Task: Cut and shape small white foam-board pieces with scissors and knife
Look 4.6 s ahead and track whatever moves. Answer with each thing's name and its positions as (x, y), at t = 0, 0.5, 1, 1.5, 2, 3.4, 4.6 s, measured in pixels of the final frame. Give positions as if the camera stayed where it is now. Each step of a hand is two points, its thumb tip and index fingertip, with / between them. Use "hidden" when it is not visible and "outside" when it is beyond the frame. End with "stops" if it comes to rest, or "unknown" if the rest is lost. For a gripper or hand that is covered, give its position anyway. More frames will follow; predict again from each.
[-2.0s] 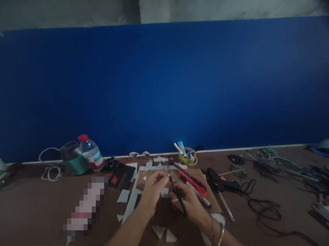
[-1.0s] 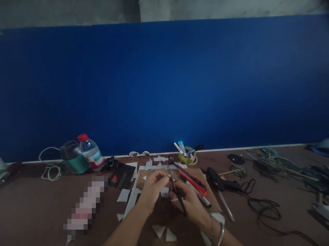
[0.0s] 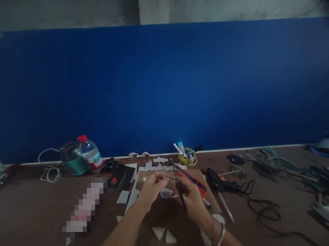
left hand: (168, 181)/(166, 182) (171, 187)/(170, 187) (173, 185)/(170, 187) (172, 185)/(171, 187) (172, 184)/(171, 186) (168, 178)/(166, 181) (168, 179)/(167, 181)
right hand: (172, 190)/(170, 186) (178, 193)/(174, 191) (180, 194)/(174, 191) (180, 193)/(172, 189) (180, 192)/(175, 190) (166, 199)/(170, 197) (167, 199)/(171, 198)

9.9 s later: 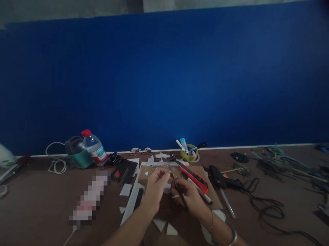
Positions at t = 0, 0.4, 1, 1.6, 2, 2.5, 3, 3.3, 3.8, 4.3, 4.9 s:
black-handled scissors: (175, 184) (179, 182) (181, 181) (176, 183) (175, 183) (175, 183) (175, 183) (175, 184) (185, 179) stops
tiny white foam-board piece: (170, 172) (170, 172) (174, 179) (170, 173) (170, 175) (170, 174) (170, 175) (170, 175) hidden hidden hidden
left hand: (170, 173)/(169, 177) (170, 173)/(169, 176) (175, 181)/(173, 181) (170, 174)/(168, 176) (170, 175)/(170, 178) (171, 175)/(169, 178) (171, 176)/(169, 178) (170, 176)/(169, 177) (166, 182)/(168, 184) (162, 187)/(166, 187) (165, 189)/(167, 187)
right hand: (168, 194)/(173, 194) (172, 187)/(174, 185) (178, 186)/(175, 184) (169, 191)/(171, 189) (168, 194)/(170, 192) (168, 194)/(170, 193) (169, 193)/(171, 194) (169, 193)/(171, 195) (175, 181)/(177, 179) (173, 183)/(176, 182) (174, 183)/(175, 182)

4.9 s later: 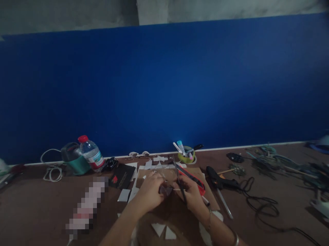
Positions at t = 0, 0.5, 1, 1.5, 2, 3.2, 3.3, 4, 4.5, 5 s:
black-handled scissors: (180, 182) (181, 182) (180, 182) (180, 181) (182, 179) (186, 178) (186, 178) (182, 180) (174, 184) (173, 184)
round white cap with thin stick: (166, 189) (166, 190) (166, 190) (167, 183) (170, 181) (173, 179) (173, 179) (171, 183) (167, 192) (167, 192)
left hand: (163, 192)/(166, 190) (164, 193)/(165, 193) (163, 193)/(166, 190) (165, 191)/(171, 181) (173, 182)/(167, 176) (156, 184)/(168, 172) (156, 186)/(167, 173) (165, 181)/(165, 181) (157, 186)/(159, 188) (158, 186)/(162, 187)
right hand: (171, 186)/(173, 185) (170, 186)/(172, 184) (172, 186)/(173, 183) (176, 187)/(174, 177) (175, 185)/(176, 177) (177, 180)/(179, 174) (177, 180)/(179, 174) (176, 184)/(176, 177) (175, 193)/(170, 186) (174, 193)/(168, 185)

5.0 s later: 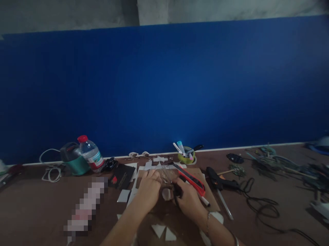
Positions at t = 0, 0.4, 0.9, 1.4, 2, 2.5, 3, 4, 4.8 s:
black-handled scissors: (173, 184) (170, 185) (174, 183) (175, 182) (175, 181) (175, 181) (182, 182) (181, 182) (177, 183)
brown cardboard strip: hidden hidden hidden hidden hidden hidden (168, 179) (167, 175) (162, 172)
left hand: (158, 186)/(162, 188) (159, 183)/(162, 187) (155, 177)/(159, 181) (144, 181)/(148, 181) (145, 188)/(150, 187) (155, 192)/(160, 191) (167, 190)/(167, 188) (166, 177)/(163, 178) (164, 173)/(161, 178)
right hand: (174, 194)/(168, 186) (178, 196)/(169, 185) (177, 190)/(172, 183) (176, 188)/(172, 182) (178, 190)/(172, 183) (177, 189)/(172, 182) (173, 186)/(175, 179) (171, 188)/(174, 179) (171, 190)/(171, 182)

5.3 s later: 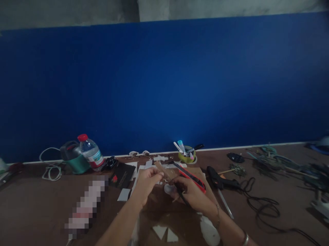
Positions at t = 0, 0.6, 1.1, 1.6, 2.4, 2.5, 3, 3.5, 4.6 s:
right hand: (172, 196)/(167, 187) (172, 197)/(168, 191) (170, 196)/(167, 190) (169, 196)/(167, 193) stops

